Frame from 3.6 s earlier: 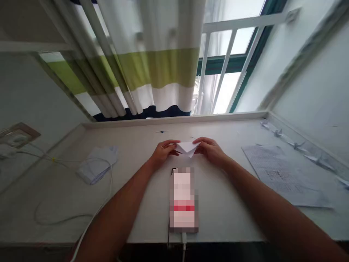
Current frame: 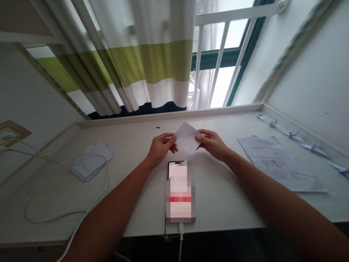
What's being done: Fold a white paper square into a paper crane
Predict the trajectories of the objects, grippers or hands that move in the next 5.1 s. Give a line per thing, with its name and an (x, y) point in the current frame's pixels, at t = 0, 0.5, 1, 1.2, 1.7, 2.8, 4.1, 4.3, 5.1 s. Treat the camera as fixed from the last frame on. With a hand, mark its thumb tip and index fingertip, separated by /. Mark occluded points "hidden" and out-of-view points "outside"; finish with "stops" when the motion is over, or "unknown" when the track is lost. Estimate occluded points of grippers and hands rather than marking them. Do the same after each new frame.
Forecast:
white paper square: (187, 138) (188, 144) (187, 147) (186, 145) (182, 148) (185, 137) (187, 145) (187, 148) (185, 149)
left hand: (179, 137)/(178, 136) (178, 139)/(177, 140) (181, 141)/(178, 136) (178, 137)/(176, 137) (177, 135)/(177, 134) (183, 141)/(179, 136) (180, 139)/(180, 136) (181, 143)/(180, 137) (183, 140)/(181, 143)
right hand: (195, 136)/(192, 134) (197, 137)/(194, 138) (192, 144)/(190, 143) (191, 145)/(190, 140) (189, 153)/(185, 147) (193, 132)/(186, 138) (196, 137)/(194, 142) (191, 140)/(197, 141) (187, 152)/(185, 146)

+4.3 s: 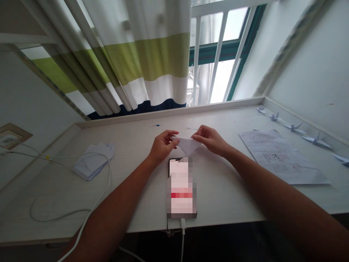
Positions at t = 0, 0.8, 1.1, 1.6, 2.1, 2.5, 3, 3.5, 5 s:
white paper square: (187, 144) (184, 146) (185, 146) (183, 148) (183, 148) (188, 154) (190, 154) (188, 154) (191, 148)
left hand: (181, 139)/(179, 134) (183, 136)/(180, 139) (183, 137)/(181, 137) (179, 133)/(180, 137) (179, 132)/(182, 134) (184, 137)/(187, 141) (186, 137)/(185, 143) (185, 137)/(185, 142) (190, 146)/(187, 147)
right hand: (191, 136)/(197, 137) (186, 148)/(185, 143) (188, 148)/(185, 141) (186, 151)/(184, 144) (187, 150)/(184, 143) (183, 146)/(182, 147) (183, 143)/(183, 148) (182, 142)/(183, 148) (189, 136)/(189, 140)

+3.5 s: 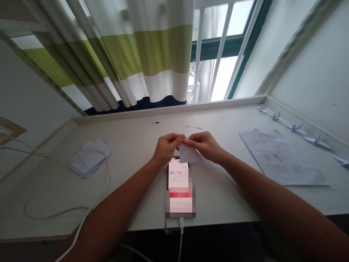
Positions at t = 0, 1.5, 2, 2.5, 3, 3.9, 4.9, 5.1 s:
white paper square: (188, 153) (192, 147) (194, 150) (191, 147) (191, 153) (185, 151) (182, 146) (182, 145)
left hand: (186, 136)/(185, 140) (191, 145)/(187, 146) (192, 145)/(192, 146) (190, 144)/(189, 146) (187, 137)/(187, 138) (185, 136)/(185, 141) stops
right hand: (182, 141)/(183, 146) (190, 134)/(190, 139) (191, 133)/(191, 136) (190, 131)/(189, 134) (185, 138)/(185, 142) (183, 140)/(183, 146) stops

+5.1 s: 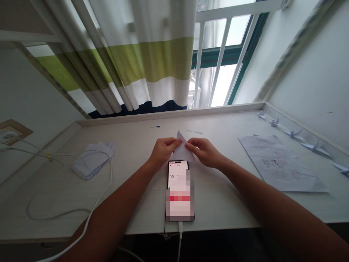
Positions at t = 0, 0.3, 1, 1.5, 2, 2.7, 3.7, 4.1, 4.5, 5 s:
white paper square: (182, 149) (181, 149) (180, 149) (178, 145) (175, 143) (182, 143) (185, 134) (184, 124) (185, 125) (187, 128)
left hand: (184, 139)/(184, 145) (184, 139)/(184, 146) (183, 138)/(182, 145) (178, 135)/(178, 141) (174, 131)/(172, 139) (182, 137)/(182, 141) (176, 140)/(178, 138) (171, 133)/(173, 134) (188, 145)/(189, 147) (191, 149)/(189, 155)
right hand: (183, 144)/(185, 150) (184, 143)/(185, 151) (185, 142)/(188, 151) (184, 144)/(188, 152) (185, 142)/(189, 153) (185, 143)/(187, 146) (194, 137)/(193, 134) (191, 139)/(189, 133) (187, 142)/(186, 136) (191, 138)/(196, 132)

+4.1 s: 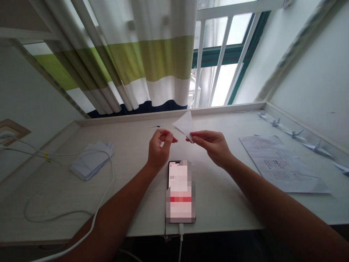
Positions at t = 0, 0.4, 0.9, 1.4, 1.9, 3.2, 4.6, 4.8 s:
white paper square: (185, 124) (185, 126) (188, 128) (187, 134) (187, 138) (184, 144) (184, 151) (184, 147)
left hand: (172, 133)/(174, 134) (188, 146)/(190, 148) (192, 149)/(190, 155) (185, 141)/(188, 145) (182, 137)/(183, 143) (181, 138)/(181, 143) (186, 146)/(185, 149) (182, 143)/(180, 143)
right hand: (192, 139)/(190, 133) (188, 143)/(186, 136) (191, 138)/(197, 132) (191, 137)/(190, 137) (195, 132)/(193, 136) (192, 138)/(192, 138) (185, 149)/(186, 149) (186, 143)/(187, 145)

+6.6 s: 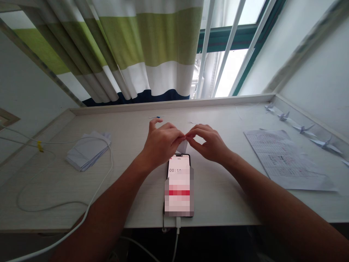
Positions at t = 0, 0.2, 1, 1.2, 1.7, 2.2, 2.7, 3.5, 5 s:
white paper square: (183, 146) (183, 146) (182, 146) (183, 146) (182, 150) (182, 152) (181, 152) (181, 140) (186, 139)
left hand: (184, 136)/(184, 139) (183, 136)/(183, 138) (182, 137)/(183, 139) (182, 136)/(182, 139) (182, 137)/(182, 139) (183, 138)/(182, 140) (182, 138)/(182, 141) (182, 130)/(181, 131) (180, 132)/(181, 128)
right hand: (187, 138)/(186, 140) (187, 137)/(186, 140) (186, 139)/(183, 141) (186, 138)/(183, 141) (186, 138)/(184, 139) (185, 139)/(184, 142) (184, 139)/(185, 143) (182, 140)/(184, 142) (197, 129)/(194, 129)

